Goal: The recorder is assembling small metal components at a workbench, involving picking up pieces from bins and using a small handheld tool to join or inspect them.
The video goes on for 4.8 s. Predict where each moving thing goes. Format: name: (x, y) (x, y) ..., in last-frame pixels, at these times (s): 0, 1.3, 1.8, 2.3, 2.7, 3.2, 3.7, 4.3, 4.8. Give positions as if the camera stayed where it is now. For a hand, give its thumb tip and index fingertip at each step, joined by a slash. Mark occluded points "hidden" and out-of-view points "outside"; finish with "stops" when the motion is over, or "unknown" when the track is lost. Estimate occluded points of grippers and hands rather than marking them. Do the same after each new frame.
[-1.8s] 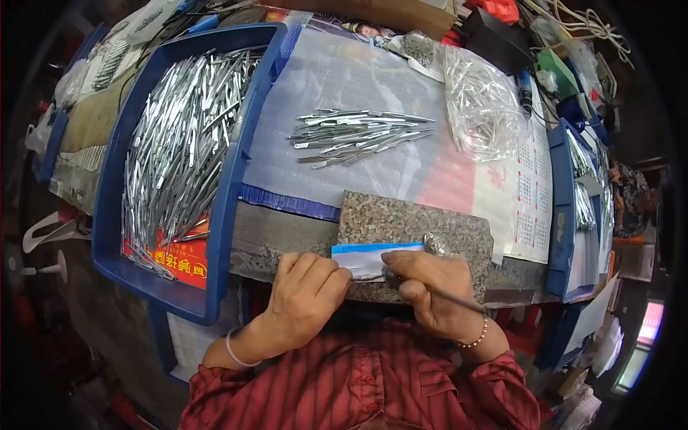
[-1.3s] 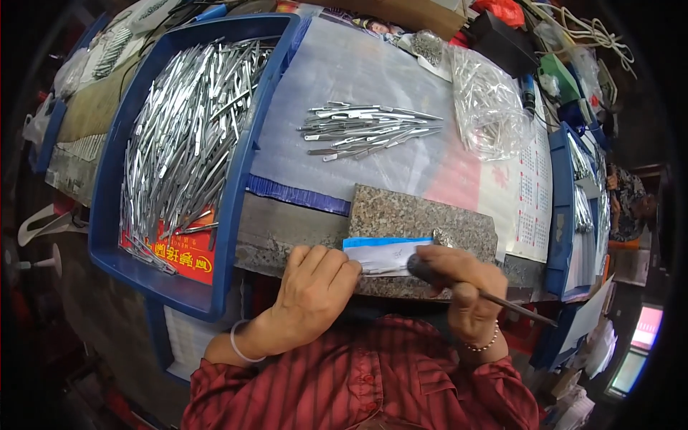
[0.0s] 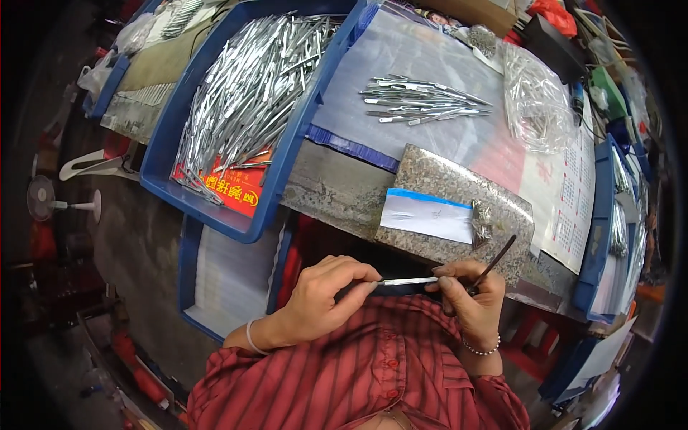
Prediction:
dark-handled screwdriver: (480, 278) (429, 287) (415, 302) (445, 307) (527, 289) (491, 283) (532, 111) (550, 132) (514, 286)
slim metal tweezers: hidden hidden hidden hidden hidden (430, 292) (396, 296) (399, 293) (437, 283)
left hand: (369, 287)/(373, 277) (198, 219)/(197, 218) (420, 194)/(429, 181) (444, 89)/(443, 86) (486, 228)/(497, 222) (419, 295)/(430, 285) (378, 282)/(386, 279) (384, 270)/(397, 265) (423, 256)/(436, 246)
right hand: (441, 281)/(439, 272) (405, 293)/(402, 286) (402, 313)/(403, 297) (434, 319)/(434, 307) (496, 289)/(513, 261) (462, 304)/(457, 296) (535, 126)/(532, 123) (547, 147)/(549, 141) (472, 285)/(480, 286)

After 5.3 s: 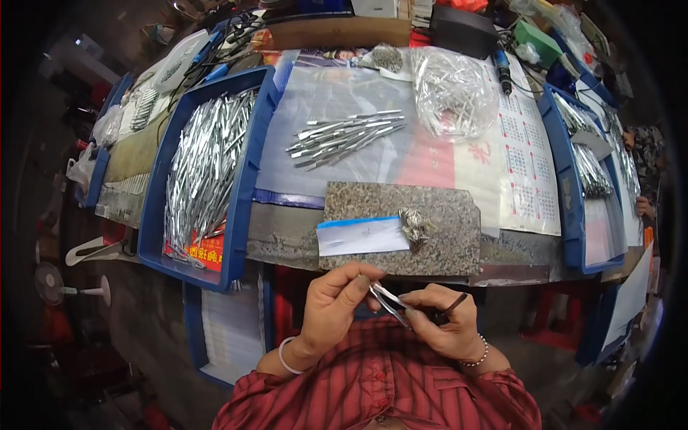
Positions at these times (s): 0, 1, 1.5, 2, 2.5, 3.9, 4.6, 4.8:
dark-handled screwdriver: (448, 311) (409, 346) (372, 349) (326, 14) (338, 6) (381, 248) (424, 250) (469, 270)
slim metal tweezers: (385, 302) (371, 297) (349, 322) (316, 294) (313, 283) (327, 263) (325, 261) (340, 257)
small clear plastic sleeve: (390, 296) (382, 304) (358, 322) (338, 289) (330, 277) (345, 256) (345, 251) hidden
left hand: (363, 281)/(380, 272) (366, 290)/(378, 283) (345, 323)/(357, 328) (304, 298)/(314, 299) (304, 286)/(313, 284) (311, 268)/(314, 267) (306, 272)/(312, 264) (334, 264)/(337, 247)
right hand: (409, 312)/(404, 298) (399, 323)/(392, 312) (384, 333)/(371, 322) (330, 23)/(337, 21) (339, 14)/(347, 13) (340, 252)/(343, 234) (386, 252)/(380, 241) (477, 263)/(435, 247)

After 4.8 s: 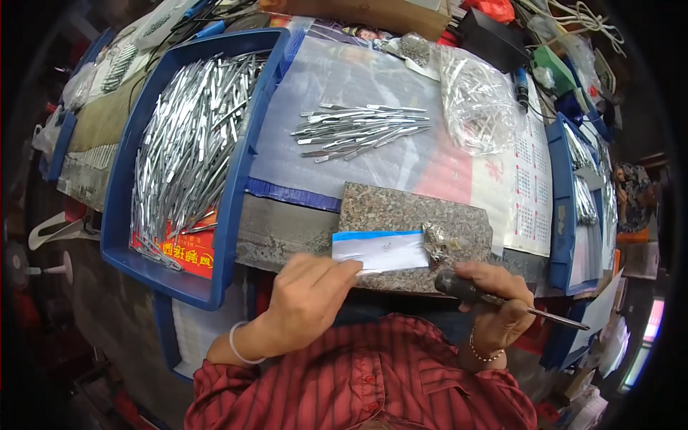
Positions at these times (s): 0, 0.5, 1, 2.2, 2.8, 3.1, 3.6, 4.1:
dark-handled screwdriver: (507, 305) (437, 273) (416, 273) (449, 288) (440, 295) (412, 317) (383, 320) (360, 326)
slim metal tweezers: (359, 273) (367, 265) (355, 263) (378, 308) (370, 313) (356, 334) hidden hidden
small clear plastic sleeve: hidden hidden hidden (406, 303) (391, 309) (370, 331) hidden hidden
left hand: (350, 280)/(357, 262) (348, 271)/(357, 257) (340, 267)/(344, 258) (338, 312)/(339, 309) (344, 320)/(345, 315) (338, 341)/(339, 334) (177, 276)/(176, 275) (170, 323)/(172, 313)
right hand: (522, 304)/(468, 275) (396, 267)/(395, 259) (370, 276)/(378, 261) (427, 298)/(414, 294) (405, 307)/(399, 301) (384, 328)/(379, 322) (362, 328)/(353, 324) (348, 339)/(341, 329)

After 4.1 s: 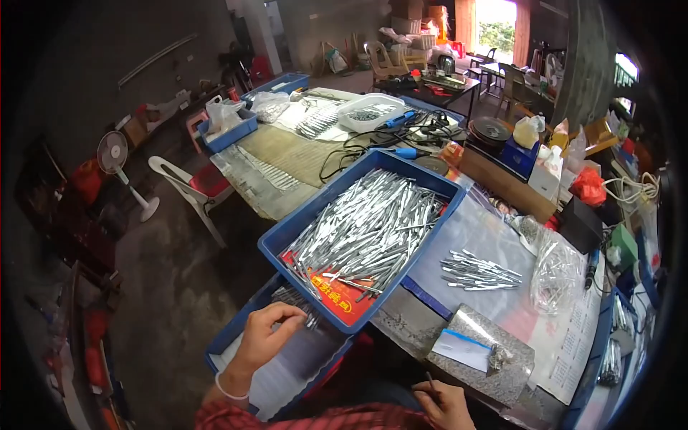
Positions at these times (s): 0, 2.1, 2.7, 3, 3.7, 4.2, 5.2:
dark-handled screwdriver: (433, 388) hidden hidden hidden (500, 396) (561, 288) (583, 313)
left hand: (299, 321)/(302, 317) (508, 315)/(506, 305) (507, 363)/(506, 360) (508, 378)/(508, 378) (440, 358)/(446, 356) (442, 374)/(447, 371) (444, 381)/(452, 379)
right hand: (421, 395)/(418, 387) (458, 388)/(458, 380) (471, 370)/(471, 360) (472, 374)/(482, 356) (484, 392)/(485, 390) (554, 300)/(554, 298) (568, 315)/(567, 315)

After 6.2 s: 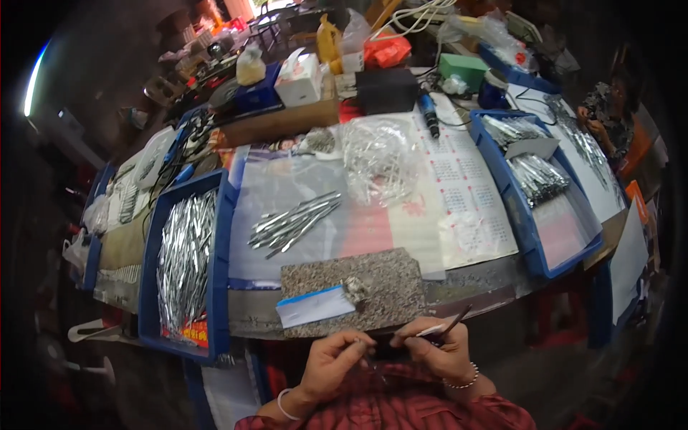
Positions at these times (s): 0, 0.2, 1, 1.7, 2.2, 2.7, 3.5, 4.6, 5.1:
dark-handled screwdriver: (447, 328) (411, 357) (394, 380) (352, 404) (340, 321) (328, 337) (333, 330) (363, 299) (368, 316)
slim metal tweezers: (371, 363) (359, 347) (354, 348) (328, 376) (288, 332) (287, 332) hidden (297, 317) (314, 343)
small clear plastic sleeve: (429, 331) (382, 344) (360, 355) (334, 375) (304, 325) (299, 327) hidden hidden (334, 336)
left hand: (361, 344)/(370, 341) (346, 333)/(359, 328) (339, 334)/(354, 330) (321, 374)/(330, 377) (275, 338)/(279, 337) (275, 337)/(279, 336) (304, 331)/(307, 312) (288, 328)/(288, 318) (292, 353)/(284, 346)
right hand: (404, 344)/(398, 337) (384, 360)/(383, 334) (370, 365)/(361, 348) (356, 379)/(338, 372) (323, 323)/(323, 314) (310, 329)/(311, 320) (318, 332)/(324, 316) (338, 298)/(348, 299) (352, 330)/(343, 323)

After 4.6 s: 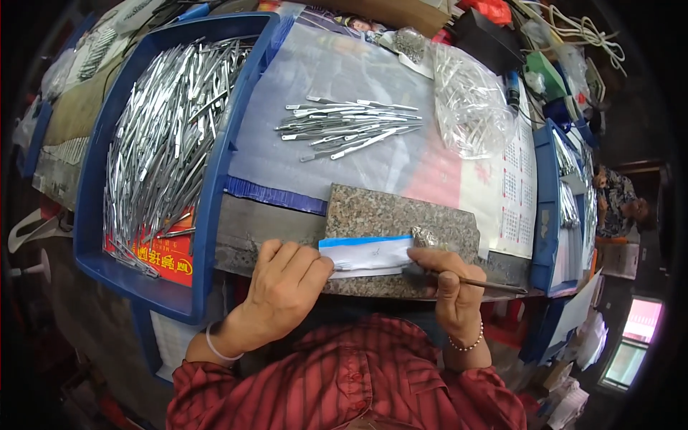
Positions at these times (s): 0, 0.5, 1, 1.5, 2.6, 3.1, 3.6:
dark-handled screwdriver: (462, 281) (440, 292) (433, 306) (403, 324) (362, 328) (384, 337) (396, 330)
slim metal tweezers: (339, 268) (365, 312) (360, 320) (344, 336) hidden hidden hidden
small clear plastic sleeve: hidden (395, 309) (379, 318) (356, 334) hidden hidden hidden
left hand: (320, 280)/(325, 268) (324, 318)/(327, 316) (330, 326)/(330, 323) (327, 340)/(328, 331) (179, 308)/(177, 303) (364, 225)/(369, 212) (373, 100)/(368, 99)
right hand: (443, 275)/(423, 265) (415, 303)/(401, 291) (393, 318)/(389, 309) (370, 334)/(365, 327) (344, 335)/(341, 325) (372, 346)/(372, 334) (390, 341)/(389, 329)

